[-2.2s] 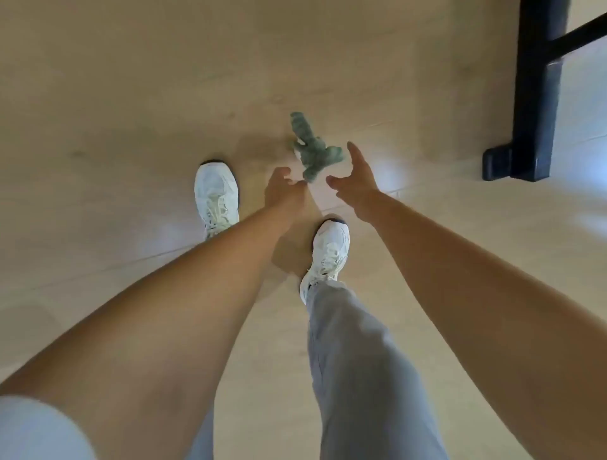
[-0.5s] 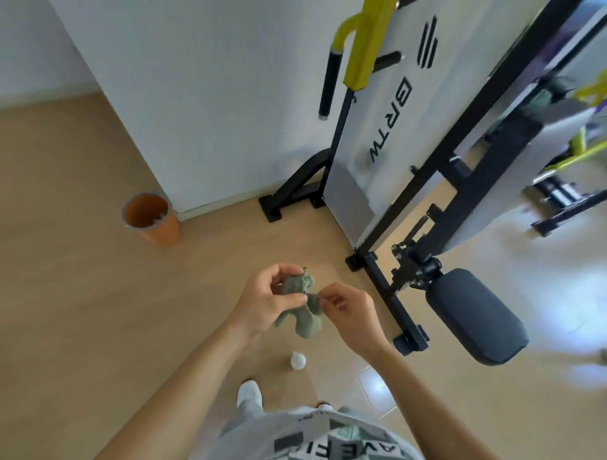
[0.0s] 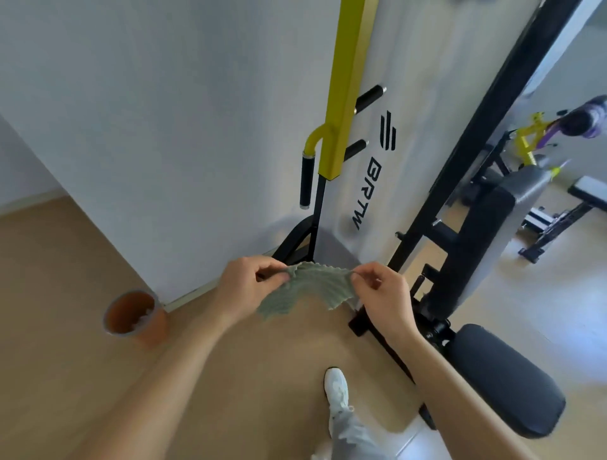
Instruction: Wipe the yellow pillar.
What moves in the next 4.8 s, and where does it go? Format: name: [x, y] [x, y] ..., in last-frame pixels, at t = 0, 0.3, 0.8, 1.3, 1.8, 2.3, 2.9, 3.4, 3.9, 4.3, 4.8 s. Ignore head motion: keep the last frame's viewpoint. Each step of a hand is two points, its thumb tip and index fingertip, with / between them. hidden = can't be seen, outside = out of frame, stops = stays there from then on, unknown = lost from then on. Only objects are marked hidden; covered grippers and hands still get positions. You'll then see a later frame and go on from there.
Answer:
green striped rag: [311, 285] [324, 189] [329, 129] [309, 145] [330, 109] [331, 72] outside outside outside outside [333, 84]
left hand: [289, 277]/[292, 273] [302, 166]/[304, 161] [319, 125]/[322, 118] [310, 144]/[313, 137] [330, 114]/[333, 99] [339, 58]/[336, 40] outside outside outside outside [341, 70]/[335, 61]
right hand: [357, 276]/[352, 275] [365, 182]/[362, 175] [331, 138]/[350, 122] [317, 151]/[323, 147] [336, 118]/[357, 105] [350, 70]/[369, 55] outside outside outside outside [346, 96]/[364, 73]

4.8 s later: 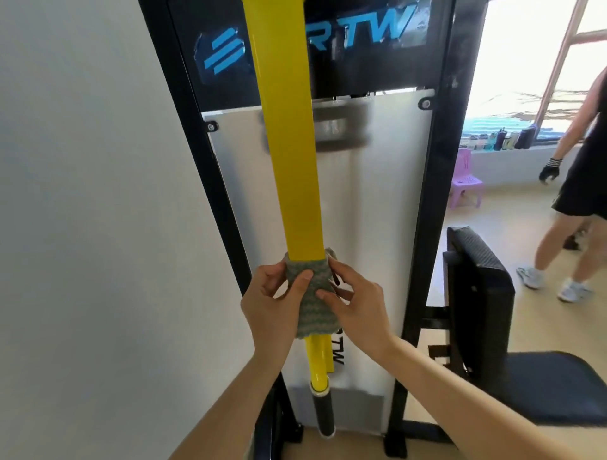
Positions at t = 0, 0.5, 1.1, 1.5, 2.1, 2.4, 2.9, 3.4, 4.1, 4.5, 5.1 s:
green striped rag: [312, 295] [314, 325] [348, 353] [339, 312] [333, 345] [330, 358] [320, 326] [323, 330] [330, 326] [330, 328] [335, 320]
left hand: [304, 271]/[290, 266] [308, 317]/[293, 315] [335, 356]/[318, 344] [332, 349]/[320, 337] [320, 352]/[313, 341] [313, 351]/[307, 339] [309, 353]/[300, 343] [314, 349]/[305, 339] [319, 351]/[308, 342] stops
right hand: [322, 290]/[326, 256] [328, 328]/[325, 309] [375, 338]/[375, 343] [342, 321]/[338, 317] [330, 359]/[327, 340] [321, 369]/[325, 346] [318, 345]/[318, 316] [326, 336]/[316, 318] [342, 327]/[313, 316] [337, 334]/[309, 321] [333, 325]/[331, 309]

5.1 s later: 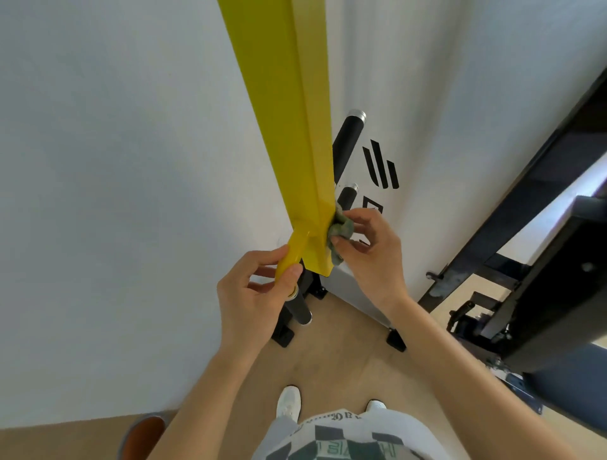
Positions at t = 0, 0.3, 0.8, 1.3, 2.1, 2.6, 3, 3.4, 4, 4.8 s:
green striped rag: [340, 231] [331, 284] [256, 285] [275, 211] [295, 226] [308, 270] [306, 255] [314, 225] [319, 226] [308, 214]
left hand: [293, 264]/[285, 250] [283, 269]/[279, 253] [256, 284]/[264, 259] [274, 208]/[271, 192] [294, 227]/[294, 209] [312, 272]/[311, 258] [314, 260]/[311, 241] [314, 215]/[322, 212] [311, 207]/[323, 223] [308, 198]/[317, 210]
right hand: [335, 237]/[341, 218] [329, 280]/[329, 267] [268, 283]/[268, 267] [275, 264]/[299, 234] [279, 268]/[306, 237] [282, 288]/[314, 274] [298, 290]/[318, 279] [280, 284]/[310, 274] [286, 287]/[308, 275] [294, 251]/[313, 243]

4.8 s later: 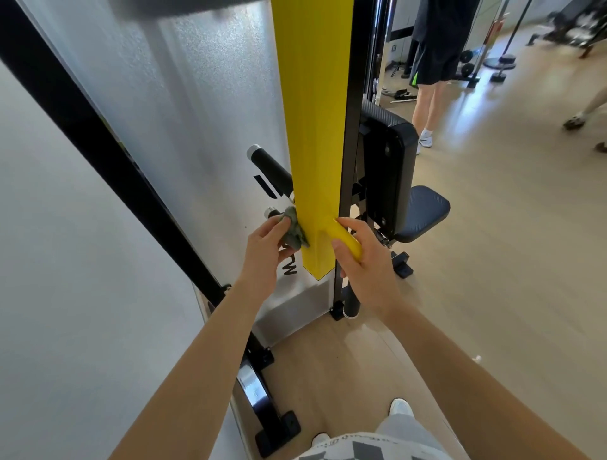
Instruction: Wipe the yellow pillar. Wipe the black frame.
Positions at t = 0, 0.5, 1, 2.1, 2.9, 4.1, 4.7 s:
green striped rag: [293, 230] [290, 178] [267, 52] [291, 197] [272, 263] [51, 27] hidden
left hand: [284, 220]/[296, 221] [281, 168]/[286, 158] [268, 24]/[263, 13] [289, 187]/[286, 182] [251, 236]/[258, 242] outside unknown
right hand: [337, 238]/[341, 220] [322, 167]/[339, 133] [318, 101]/[331, 63] [327, 126]/[335, 84] [285, 231]/[283, 223] outside unknown

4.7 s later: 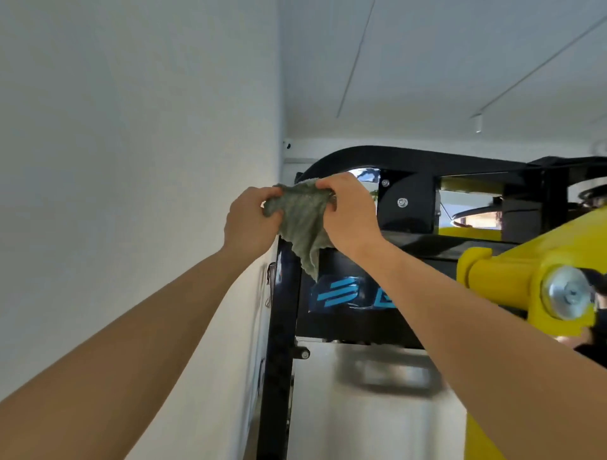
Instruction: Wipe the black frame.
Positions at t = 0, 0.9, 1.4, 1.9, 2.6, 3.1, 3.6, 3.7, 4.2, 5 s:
green striped rag: [303, 221] [368, 165] [434, 167] [418, 169] [329, 173] [290, 216] [293, 233] [301, 230] [354, 238] [321, 255]
left hand: [277, 211]/[283, 190] [345, 166]/[330, 160] [420, 157]/[397, 153] [409, 164]/[396, 149] [318, 175]/[315, 182] [288, 241]/[283, 240] [294, 232]/[279, 209] [304, 234]/[287, 209] [352, 235]/[345, 218] [305, 259]/[297, 233]
right hand: [336, 201]/[316, 184] [377, 170]/[370, 142] [454, 173]/[444, 155] [429, 169]/[427, 162] [339, 171]/[330, 158] [292, 219]/[278, 198] [302, 231]/[296, 196] [310, 232]/[306, 197] [368, 237]/[377, 224] [345, 248]/[340, 222]

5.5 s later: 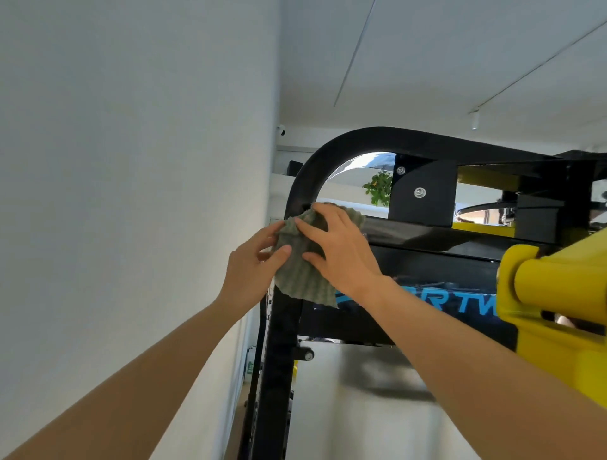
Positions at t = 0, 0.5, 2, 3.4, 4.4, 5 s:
green striped rag: [306, 256] [289, 316] outside outside outside outside
left hand: [286, 244]/[284, 219] [273, 311]/[280, 305] outside outside outside outside
right hand: [307, 253]/[301, 219] [295, 316]/[287, 291] outside outside outside outside

